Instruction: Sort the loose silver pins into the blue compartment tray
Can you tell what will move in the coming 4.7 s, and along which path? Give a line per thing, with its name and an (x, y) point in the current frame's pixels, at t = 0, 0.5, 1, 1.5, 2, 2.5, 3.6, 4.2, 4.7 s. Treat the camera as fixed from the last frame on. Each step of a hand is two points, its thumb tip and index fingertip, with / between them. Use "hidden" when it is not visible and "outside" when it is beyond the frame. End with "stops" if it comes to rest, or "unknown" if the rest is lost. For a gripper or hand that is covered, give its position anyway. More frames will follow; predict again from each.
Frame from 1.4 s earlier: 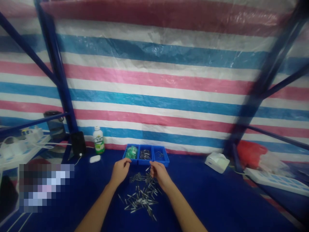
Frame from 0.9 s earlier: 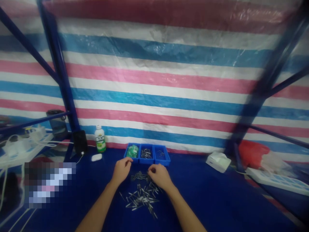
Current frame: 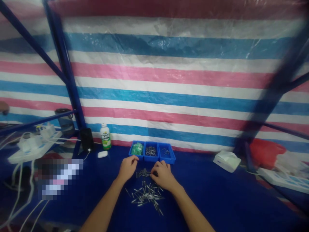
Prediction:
right hand: (152, 174)/(152, 175) (150, 177)/(153, 177) (155, 173)/(154, 173) (152, 165)/(148, 161) (160, 154)/(159, 160) (154, 174)/(155, 174) (149, 183)/(148, 183) stops

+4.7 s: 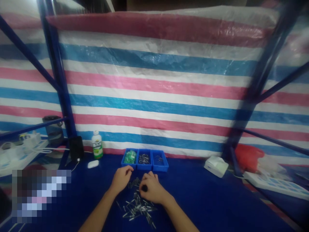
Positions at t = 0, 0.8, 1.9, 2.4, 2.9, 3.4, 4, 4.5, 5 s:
silver pin: (140, 190) (140, 177) (146, 170) (145, 172) hidden hidden hidden hidden hidden
silver pin: hidden hidden hidden hidden hidden (136, 187) (139, 175) (140, 173) (150, 169)
left hand: (130, 170)/(134, 170) (140, 177)/(140, 177) (133, 165)/(136, 166) (130, 164)/(131, 163) (130, 169)/(131, 170) (134, 169)/(135, 172) (140, 177)/(139, 177) (139, 175)/(138, 174) (138, 175)/(138, 174)
right hand: (142, 191)/(141, 192) (142, 176)/(140, 177) (150, 165)/(150, 173) (145, 172)/(144, 173) (139, 190)/(135, 192) (142, 183)/(139, 186) (142, 176)/(139, 177) (145, 171)/(143, 171) (153, 162)/(151, 164)

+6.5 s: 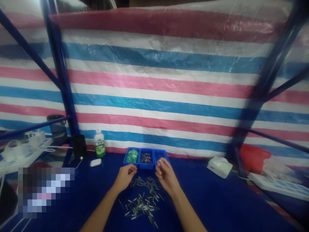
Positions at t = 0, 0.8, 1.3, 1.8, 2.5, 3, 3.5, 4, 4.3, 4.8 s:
silver pin: hidden (144, 187) (144, 173) (153, 174) (150, 173) hidden hidden hidden hidden hidden
silver pin: hidden hidden hidden hidden hidden hidden (144, 192) (148, 170) (156, 166) hidden
left hand: (136, 170)/(137, 170) (134, 165)/(135, 169) (135, 166)/(135, 171) (135, 167)/(135, 171) (134, 167)/(134, 172) (137, 177)/(139, 179) (137, 175)/(139, 177) (136, 174)/(138, 175) stops
right hand: (161, 161)/(161, 161) (144, 186)/(144, 186) (145, 173)/(145, 175) (157, 163)/(157, 170) (150, 171)/(151, 176) (146, 196)/(144, 194) (146, 195)/(145, 195) (148, 172)/(147, 169) (159, 161)/(160, 170) (141, 185)/(141, 187)

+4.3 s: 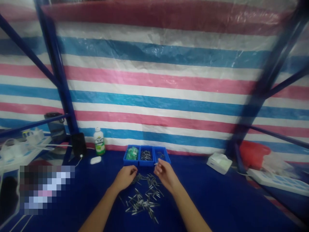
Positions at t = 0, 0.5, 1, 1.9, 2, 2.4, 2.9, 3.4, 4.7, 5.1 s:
silver pin: hidden hidden (136, 190) (145, 167) (151, 166) (154, 168) hidden hidden hidden hidden
right hand: (159, 158)/(160, 167) (141, 182)/(141, 184) (137, 189)/(138, 190) (150, 166)/(150, 168) (155, 161)/(155, 169) (157, 158)/(157, 162) (146, 172)/(143, 172) (143, 173)/(138, 171) (154, 158)/(154, 156) (148, 177)/(147, 176)

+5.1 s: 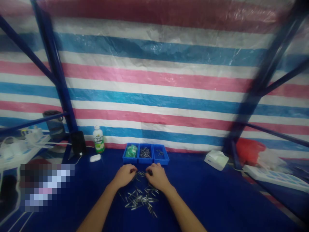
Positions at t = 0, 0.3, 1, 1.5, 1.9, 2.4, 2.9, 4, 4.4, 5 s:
silver pin: hidden hidden (136, 187) (140, 170) (150, 158) (151, 162) (143, 171) hidden hidden hidden
silver pin: hidden hidden hidden hidden hidden hidden hidden (142, 167) (157, 161) (147, 172)
right hand: (147, 173)/(146, 172) (144, 175)/(141, 174) (137, 186)/(137, 188) (142, 170)/(139, 164) (155, 156)/(153, 157) (154, 155)/(154, 161) (145, 172)/(143, 172) (144, 167)/(140, 163) (157, 155)/(158, 165) (149, 171)/(149, 171)

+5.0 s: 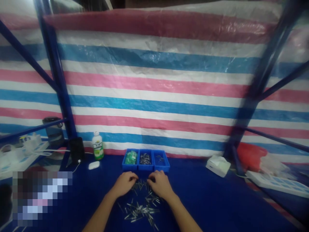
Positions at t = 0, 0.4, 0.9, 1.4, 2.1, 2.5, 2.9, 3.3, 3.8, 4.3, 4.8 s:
silver pin: hidden hidden (142, 173) (140, 176) (157, 171) (149, 171) (147, 174) hidden hidden hidden hidden
right hand: (149, 179)/(149, 179) (151, 180)/(146, 176) (144, 175)/(144, 171) (142, 178)/(139, 176) (160, 161)/(163, 170) (157, 164)/(154, 166) (149, 174)/(147, 170) (147, 177)/(145, 179) (145, 204)/(141, 203) (142, 198)/(141, 200) (140, 198)/(140, 200)

